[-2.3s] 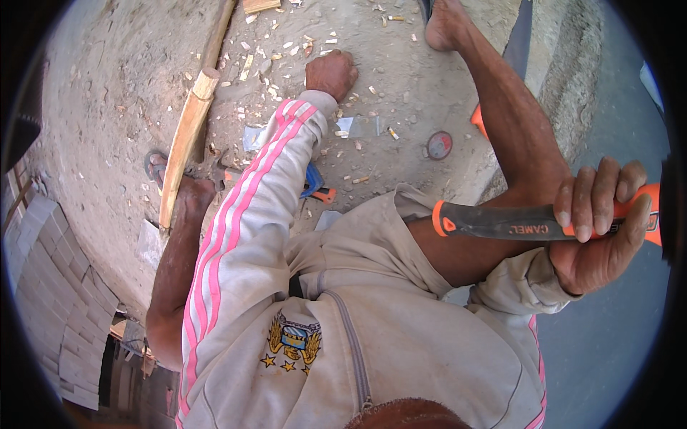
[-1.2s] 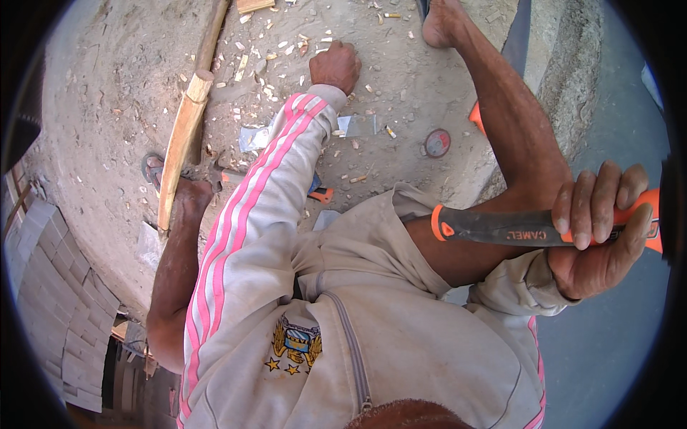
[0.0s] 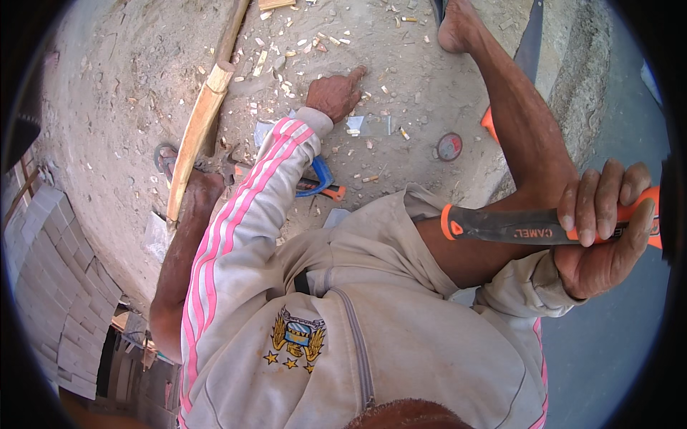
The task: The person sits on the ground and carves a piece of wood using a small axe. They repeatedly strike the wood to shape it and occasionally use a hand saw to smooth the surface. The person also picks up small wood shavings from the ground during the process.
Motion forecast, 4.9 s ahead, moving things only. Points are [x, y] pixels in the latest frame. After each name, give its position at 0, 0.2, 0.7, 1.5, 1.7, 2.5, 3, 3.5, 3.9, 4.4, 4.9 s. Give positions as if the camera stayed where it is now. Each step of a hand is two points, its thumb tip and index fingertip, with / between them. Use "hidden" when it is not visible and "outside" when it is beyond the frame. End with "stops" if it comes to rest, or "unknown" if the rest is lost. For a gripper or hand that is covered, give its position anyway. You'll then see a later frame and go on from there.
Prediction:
axe with orange and black handle: [614, 219] [613, 218] [614, 220] [613, 220] [614, 217] [616, 221] [630, 243] [367, 107] [188, 118] outside [182, 390]
pale carved wooden stick: [193, 133] [193, 133] [193, 133] [193, 133] [193, 133] [193, 133] [193, 133] [169, 144] [99, 272] [88, 385] [111, 381]
left hand: [357, 95]/[357, 69] [355, 98]/[351, 77] [352, 89]/[352, 71] [320, 59]/[311, 42] [317, 43]/[312, 35] [394, 40]/[387, 34] [228, 120]/[251, 119] [146, 185]/[151, 168] [104, 317]/[104, 315] [95, 413]/[80, 397] [113, 401]/[100, 390]
right hand: [652, 211]/[628, 198] [651, 210]/[628, 197] [651, 212]/[630, 199] [651, 210]/[627, 197] [649, 207]/[626, 198] [650, 211]/[627, 204] [656, 210]/[626, 203] [279, 126]/[312, 74] [150, 160]/[172, 103] outside [186, 385]/[142, 384]

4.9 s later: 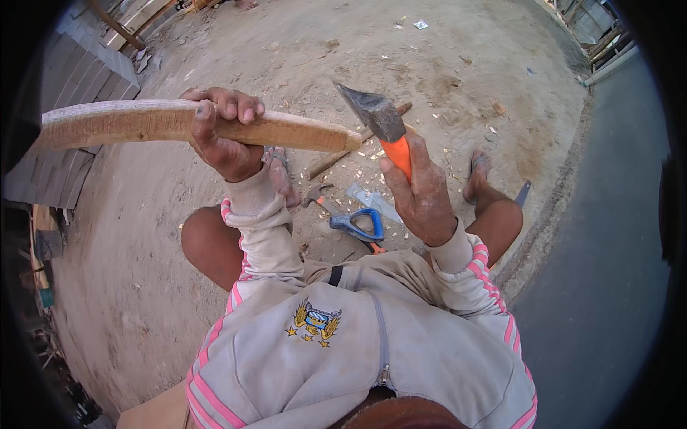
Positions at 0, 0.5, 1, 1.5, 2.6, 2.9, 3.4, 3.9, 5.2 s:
axe with orange and black handle: [397, 156] [387, 150] [369, 150] [385, 157] [395, 166] [425, 181] [500, 184] [503, 180] [391, 170]
pale carved wooden stick: [188, 120] [192, 134] [191, 130] [191, 129] [200, 132] [207, 115] [215, 128] [203, 134] [232, 83]
left hand: [204, 107]/[202, 92] [203, 125]/[192, 96] [210, 119]/[194, 91] [210, 129]/[206, 95] [220, 135]/[231, 91] [235, 126]/[242, 89] [221, 150]/[236, 109] [203, 170]/[217, 133] [269, 66]/[262, 56]
right hand: [386, 163]/[396, 129] [375, 160]/[383, 128] [369, 162]/[378, 142] [374, 166]/[388, 144] [385, 176]/[398, 159] [397, 178]/[420, 150] [454, 176]/[464, 153] [446, 168]/[451, 148] [388, 182]/[398, 169]

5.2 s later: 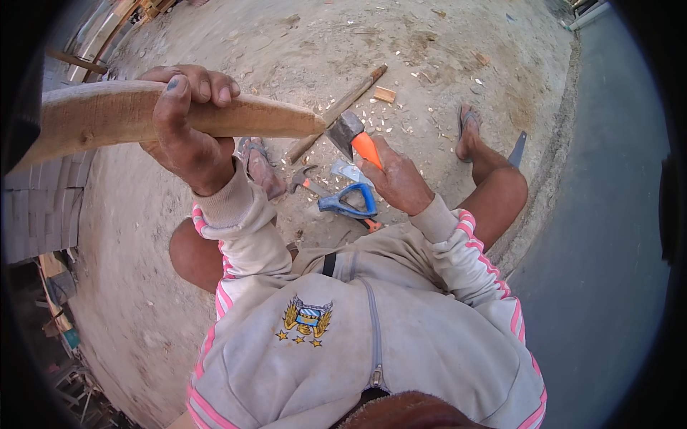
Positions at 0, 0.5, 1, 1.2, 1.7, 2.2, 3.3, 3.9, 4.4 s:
axe with orange and black handle: [365, 148] [359, 133] [362, 135] [401, 112] [408, 120] [422, 132] [395, 133] [374, 159] [363, 128]
pale carved wooden stick: [161, 110] [174, 105] [176, 105] [187, 105] [198, 108] [197, 106] [192, 89] [178, 94] [178, 76]
left hand: [179, 89]/[174, 77] [202, 74]/[184, 73] [216, 74]/[201, 74] [228, 79]/[218, 79] [237, 86]/[220, 77] [244, 86]/[228, 79] [206, 65]/[169, 54] [175, 60]/[153, 40] [193, 55]/[163, 54]
right hand: [364, 163]/[373, 146] [351, 150]/[364, 128] [357, 149]/[369, 129] [374, 123]/[395, 96] [383, 127]/[401, 99] [378, 132]/[400, 102] [379, 140]/[394, 115] [374, 162]/[382, 147] [359, 143]/[373, 115]

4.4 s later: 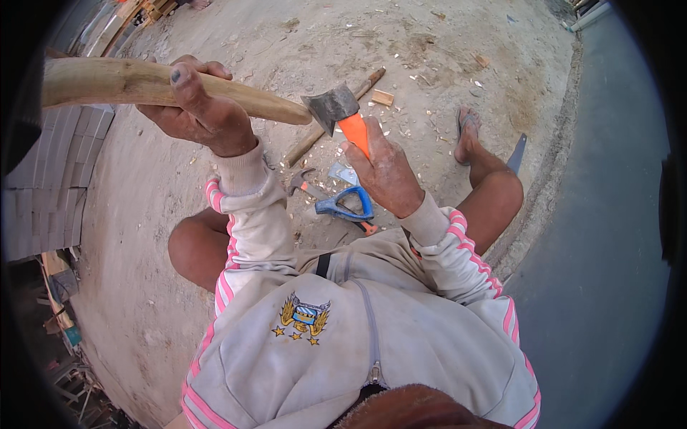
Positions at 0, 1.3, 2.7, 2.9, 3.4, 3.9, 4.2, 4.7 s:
axe with orange and black handle: [354, 132] [474, 123] [411, 119] [368, 129] [365, 133] [358, 141] [356, 139] [359, 123]
pale carved wooden stick: [172, 85] [163, 84] [162, 80] [166, 58] [179, 38] [171, 37] [180, 92] [118, 81]
left hand: [184, 65]/[158, 63] [165, 70]/[156, 46] [160, 74]/[148, 43] [169, 50]/[143, 34] [181, 14]/[156, 11] [145, 19]/outside [165, 161]/[259, 72] [163, 58]/[137, 38]
right hand: [350, 146]/[364, 119] [415, 117]/[433, 90] [392, 131]/[409, 104] [361, 141]/[376, 114] [343, 113]/[342, 120] [339, 117]/[334, 131] [333, 122]/[332, 131] [342, 131]/[349, 106]

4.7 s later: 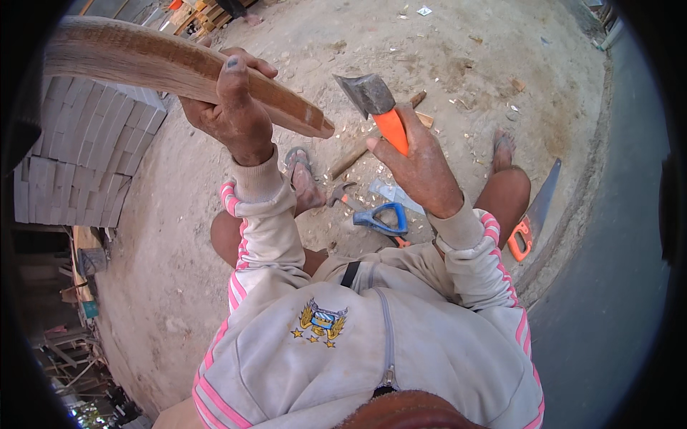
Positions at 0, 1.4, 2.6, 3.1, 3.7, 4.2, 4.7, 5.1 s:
axe with orange and black handle: [391, 130] [377, 143] [470, 118] [467, 141] [405, 148] [401, 166] [397, 174] [429, 134]
pale carved wooden stick: [193, 71] [216, 94] [235, 94] [236, 89] [248, 83] [238, 86] [232, 73] [240, 68]
left hand: [232, 59]/[209, 41] [289, 82]/[262, 79] [289, 80]/[266, 61] [297, 80]/[281, 68] [286, 89]/[273, 57] [276, 100]/[268, 64] [265, 76]/[261, 42] [274, 73]/[266, 47]
right hand: [375, 135]/[383, 116] [369, 150]/[384, 133] [428, 121]/[450, 95] [408, 133]/[430, 111] [404, 161]/[418, 142] [398, 173]/[409, 152] [396, 173]/[408, 161] [404, 146]/[418, 127]

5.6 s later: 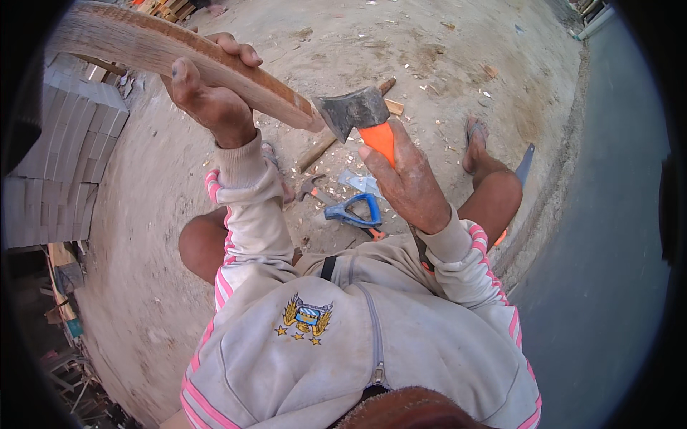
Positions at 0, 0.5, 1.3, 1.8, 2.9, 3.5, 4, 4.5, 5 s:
axe with orange and black handle: [378, 140] [378, 129] [377, 136] [386, 146] [389, 130] [472, 118] [438, 120] [381, 124] [358, 148]
pale carved wooden stick: [188, 56] [181, 69] [176, 64] [194, 70] [186, 74] [182, 69] [175, 63] [170, 119] [151, 156]
left hand: [186, 63]/[196, 33] [206, 57]/[183, 36] [215, 55]/[202, 41] [241, 65]/[226, 51] [214, 54]/[188, 51] [218, 40]/[179, 50] [210, 33]/[164, 53] [185, 92]/[162, 101] [134, 156]/[140, 156]
right hand: [366, 148]/[381, 130] [367, 136]/[382, 112] [371, 142]/[387, 121] [374, 153]/[389, 141] [380, 140]/[395, 117] [401, 116]/[419, 96] [378, 115]/[403, 89] [374, 134]/[374, 113] [357, 158]/[367, 150]

